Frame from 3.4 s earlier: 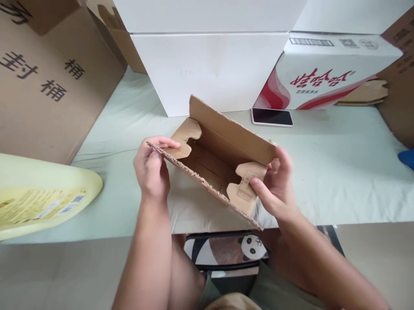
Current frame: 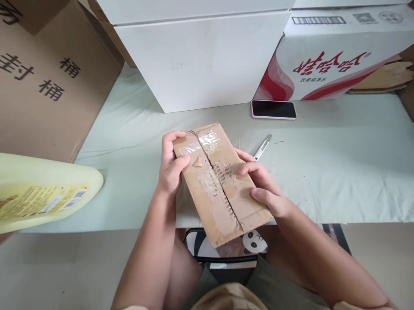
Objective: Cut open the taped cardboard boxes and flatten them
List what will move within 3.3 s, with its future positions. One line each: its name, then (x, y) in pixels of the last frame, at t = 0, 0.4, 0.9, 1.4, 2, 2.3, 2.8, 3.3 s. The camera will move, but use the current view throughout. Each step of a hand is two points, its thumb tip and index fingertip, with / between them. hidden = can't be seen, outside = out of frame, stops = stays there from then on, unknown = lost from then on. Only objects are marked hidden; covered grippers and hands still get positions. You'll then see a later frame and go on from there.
small brown taped cardboard box: (220, 183) (221, 183) (222, 184) (220, 185) (214, 187) stops
white utility knife: (262, 148) (260, 151) (265, 121) (254, 181) (234, 185) (235, 183) (227, 184) (231, 187)
right hand: (249, 192)/(236, 178) (251, 160)/(251, 154) (277, 140)/(268, 137) (248, 194)/(234, 165) (234, 191)/(222, 183) (236, 189)/(225, 180) (230, 189)/(219, 180) (236, 193)/(224, 187)

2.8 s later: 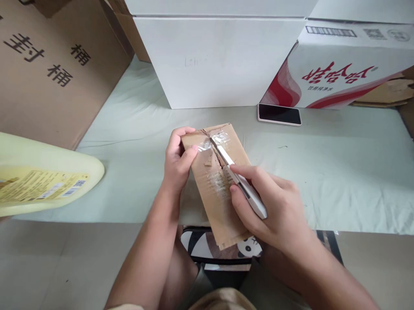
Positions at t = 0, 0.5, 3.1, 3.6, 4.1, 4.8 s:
small brown taped cardboard box: (218, 185) (217, 185) (216, 142) (229, 133) (233, 133) (225, 135)
right hand: (238, 186)/(228, 177) (245, 191)/(234, 183) (252, 177)/(267, 142) (242, 170)/(244, 154) (249, 167)/(256, 149) (273, 150)/(262, 157)

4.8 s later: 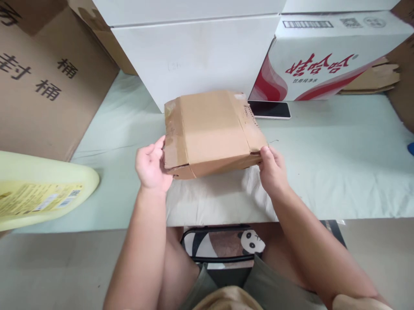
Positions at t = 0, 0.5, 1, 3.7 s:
small brown taped cardboard box: (212, 135) (207, 157) (200, 150) (201, 158)
left hand: (154, 141)/(169, 135) (166, 140)/(172, 149) unknown
right hand: (260, 145)/(252, 154) (270, 147)/(262, 154) (280, 141)/(270, 156) (276, 136)/(269, 146)

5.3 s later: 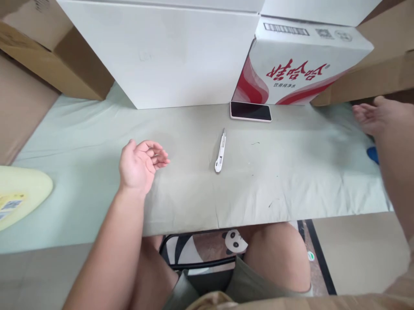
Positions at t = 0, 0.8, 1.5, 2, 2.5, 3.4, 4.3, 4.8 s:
small brown taped cardboard box: (55, 52) (55, 52) (32, 41) (143, 174) (171, 176) (186, 177) (173, 167) (182, 142)
left hand: (124, 134)/(154, 148) (73, 143)/(100, 154) (1, 158)/(40, 167) outside/(25, 142) (50, 142)/(102, 140) (129, 141)/(131, 138) (106, 143)/(116, 133) (135, 138)/(155, 158)
right hand: (361, 97)/(361, 100) (239, 112)/(236, 113) (61, 87)/(44, 73) (189, 204)/(185, 204) (233, 213)/(221, 176) (228, 190)/(219, 183) (235, 177)/(221, 163) (216, 200)/(212, 165)

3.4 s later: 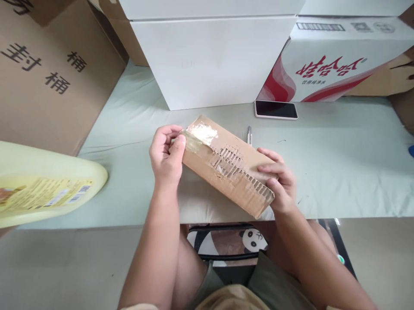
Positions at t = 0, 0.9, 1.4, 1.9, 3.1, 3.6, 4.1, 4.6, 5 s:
white utility knife: (249, 136) (249, 136) (249, 136) (249, 136) (245, 144) (252, 154) (281, 160) (279, 186) (262, 177)
small brown taped cardboard box: (226, 166) (210, 159) (221, 136) (227, 150) (212, 172) (214, 171) (240, 185) (235, 188) (231, 188)
left hand: (182, 133)/(181, 131) (159, 135)/(165, 127) (179, 132)/(192, 151) unknown
right hand: (269, 179)/(257, 173) (271, 168)/(252, 157) (257, 187)/(257, 154) (263, 178)/(248, 161) (239, 168)/(237, 156) (260, 160)/(254, 157) (289, 181)/(271, 163) (260, 200)/(271, 206) (248, 197)/(242, 188)

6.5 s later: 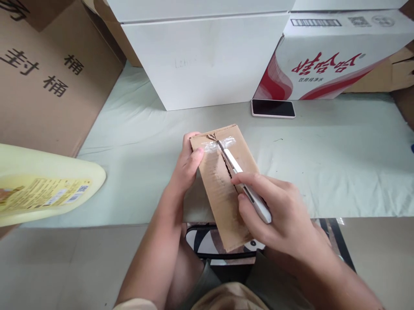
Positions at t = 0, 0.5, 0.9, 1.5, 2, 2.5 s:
right hand: (244, 193)/(231, 188) (245, 193)/(230, 184) (238, 194)/(221, 179) (246, 189)/(231, 169) (244, 190)/(229, 167) (243, 189)/(227, 166)

